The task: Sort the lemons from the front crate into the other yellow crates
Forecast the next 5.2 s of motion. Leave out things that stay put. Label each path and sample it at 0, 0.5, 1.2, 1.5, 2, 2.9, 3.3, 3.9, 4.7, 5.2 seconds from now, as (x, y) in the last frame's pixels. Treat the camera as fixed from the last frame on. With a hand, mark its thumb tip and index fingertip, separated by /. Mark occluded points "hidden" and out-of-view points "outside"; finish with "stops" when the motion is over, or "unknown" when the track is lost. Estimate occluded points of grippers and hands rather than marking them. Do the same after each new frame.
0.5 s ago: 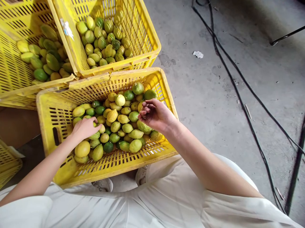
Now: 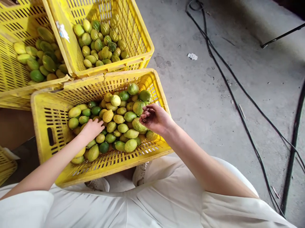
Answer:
round green lemon: hidden hidden (75, 133) (75, 131) (80, 137) (80, 135) (77, 136) (81, 134) (82, 139) (84, 140)
pale yellow-green lemon: hidden hidden (107, 125) (106, 121) (112, 116) (109, 125) (117, 120) (128, 121) (135, 117) (131, 120)
left hand: (97, 129)/(100, 130) (100, 129)/(99, 124) (72, 122)/(82, 119) (76, 119)/(84, 116) (83, 124)/(97, 130) (81, 119)/(90, 126) (84, 122)/(84, 126) (82, 123)/(87, 124) (92, 128)/(89, 128) (93, 128)/(92, 128)
right hand: (145, 107)/(147, 107) (147, 109)/(149, 110) (99, 131)/(102, 118) (103, 124)/(102, 109) (111, 108)/(109, 105) (99, 123)/(107, 114) (113, 110)/(113, 111) (121, 108)/(119, 115) (130, 102)/(129, 107) (123, 105)/(125, 115)

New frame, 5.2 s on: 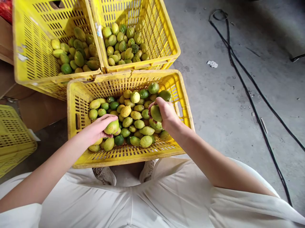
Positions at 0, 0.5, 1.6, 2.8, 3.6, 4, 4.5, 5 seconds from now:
round green lemon: (112, 125) (104, 116) (106, 107) (114, 117) (108, 117) (111, 113) (104, 118) (103, 118)
pale yellow-green lemon: (156, 113) (148, 113) (148, 108) (149, 110) (148, 113) (144, 108) (148, 110) (144, 118)
left hand: (119, 117)/(117, 117) (115, 111)/(109, 110) (104, 101)/(109, 103) (114, 108)/(121, 108) (113, 112)/(114, 109) (107, 108)/(114, 104) (110, 112)/(107, 110) (101, 101)/(109, 109)
right hand: (150, 99)/(152, 108) (140, 111)/(143, 107) (143, 94)/(143, 104) (142, 103)/(142, 103) (141, 107)/(142, 104) (145, 100)/(143, 100) (145, 94)/(140, 105) (135, 119)/(137, 114)

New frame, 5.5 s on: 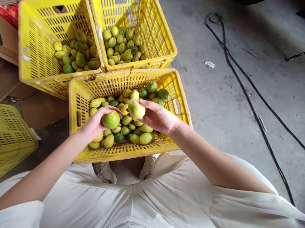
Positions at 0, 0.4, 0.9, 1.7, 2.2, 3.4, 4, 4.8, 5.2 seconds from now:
round green lemon: (111, 119) (113, 115) (111, 116) (115, 111) (111, 116) (113, 120) (112, 114) (111, 114) (113, 111)
pale yellow-green lemon: (136, 109) (142, 108) (146, 112) (141, 109) (144, 114) (138, 112) (135, 110) (138, 109) (143, 105)
left hand: (113, 110)/(117, 111) (111, 109)/(116, 106) (110, 108)/(116, 106) (109, 105)/(115, 102) (115, 109)/(116, 105) (120, 111)/(117, 109) (118, 107)/(118, 108) (117, 109)/(116, 109) (110, 106)/(116, 102)
right hand: (137, 101)/(134, 101) (140, 100)/(139, 100) (139, 102)/(138, 103) (139, 105)/(137, 100) (136, 101)/(136, 105) (133, 106)/(134, 104) (134, 106)/(131, 102) (135, 101)/(134, 104) (140, 99)/(140, 98)

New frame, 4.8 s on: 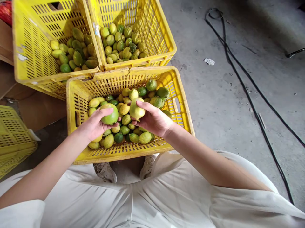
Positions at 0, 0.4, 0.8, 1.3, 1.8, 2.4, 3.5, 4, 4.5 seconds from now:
round green lemon: (110, 114) (112, 111) (111, 115) (112, 110) (115, 109) (112, 110) (109, 112) (112, 110) (113, 115)
pale yellow-green lemon: (137, 109) (142, 105) (143, 109) (136, 107) (135, 108) (138, 108) (138, 109) (135, 106) (149, 109)
left hand: (116, 109)/(115, 108) (108, 106)/(114, 102) (118, 110)/(116, 105) (115, 106)/(115, 102) (112, 104)/(117, 101) (106, 106)/(113, 99) (112, 106)/(113, 103) (107, 102)/(115, 99) (112, 105)/(117, 106)
right hand: (134, 101)/(133, 104) (139, 99)/(139, 98) (134, 106)/(137, 103) (136, 103)/(135, 99) (138, 105)/(136, 97) (142, 102)/(135, 97) (135, 102)/(134, 100) (137, 102)/(132, 94) (142, 92)/(144, 98)

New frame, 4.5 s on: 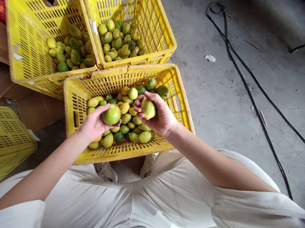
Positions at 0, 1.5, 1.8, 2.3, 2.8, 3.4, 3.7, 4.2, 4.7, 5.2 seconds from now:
round green lemon: (112, 115) (110, 122) (112, 128) (111, 127) (50, 31) hidden hidden hidden hidden hidden
pale yellow-green lemon: (148, 108) (140, 115) (136, 109) hidden hidden hidden hidden hidden hidden hidden
smooth yellow lemon: hidden hidden hidden hidden hidden hidden hidden hidden (106, 106) (93, 105)
large bumpy green lemon: hidden hidden hidden (154, 118) (154, 118) (154, 118) (154, 118) (152, 117) (138, 107) (147, 98)
left hand: (111, 105)/(115, 106) (114, 115)/(112, 113) (115, 120)/(114, 118) (113, 119)/(113, 118) outside/(34, 42) (103, 121)/(99, 109) (104, 120)/(104, 112) (99, 116)/(102, 116) (105, 96)/(112, 98) (95, 88)/(96, 91)
right hand: (141, 91)/(143, 97) (139, 105)/(140, 105) (137, 99)/(137, 99) (159, 60)/(156, 65) (155, 88)/(163, 89) (163, 91)/(167, 89) (170, 93)/(175, 92) (151, 127)/(150, 111) (150, 104)/(135, 97) (151, 78)/(138, 89)

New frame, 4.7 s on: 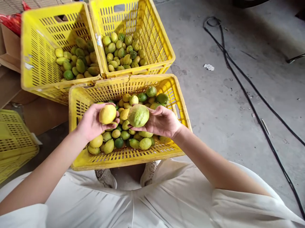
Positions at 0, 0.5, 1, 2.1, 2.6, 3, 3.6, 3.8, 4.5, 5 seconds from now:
smooth yellow lemon: (108, 114) (96, 113) (111, 111) (114, 116) (115, 114) (106, 116) (108, 123) (106, 116) (111, 114) (108, 115)
large bumpy green lemon: (139, 116) (147, 108) (138, 107) (151, 104) (150, 97) (144, 102) (147, 106) (141, 102) (142, 102) (146, 106)
left hand: (108, 105)/(114, 106) (99, 98)/(100, 101) (112, 103)/(114, 102) (115, 108)/(115, 103) (112, 104)/(119, 103) (110, 104)/(111, 103) (118, 111)/(115, 109) (103, 103)/(106, 104) (105, 108)/(112, 102) (108, 107)/(111, 105)
right hand: (150, 114)/(136, 106) (151, 90)/(139, 100) (141, 102)/(136, 100) (150, 88)/(147, 94) (156, 87)/(144, 91) (156, 89)/(143, 90) (150, 89)/(143, 95) (152, 93)/(141, 91) (152, 100)/(143, 90) (151, 96)/(146, 96)

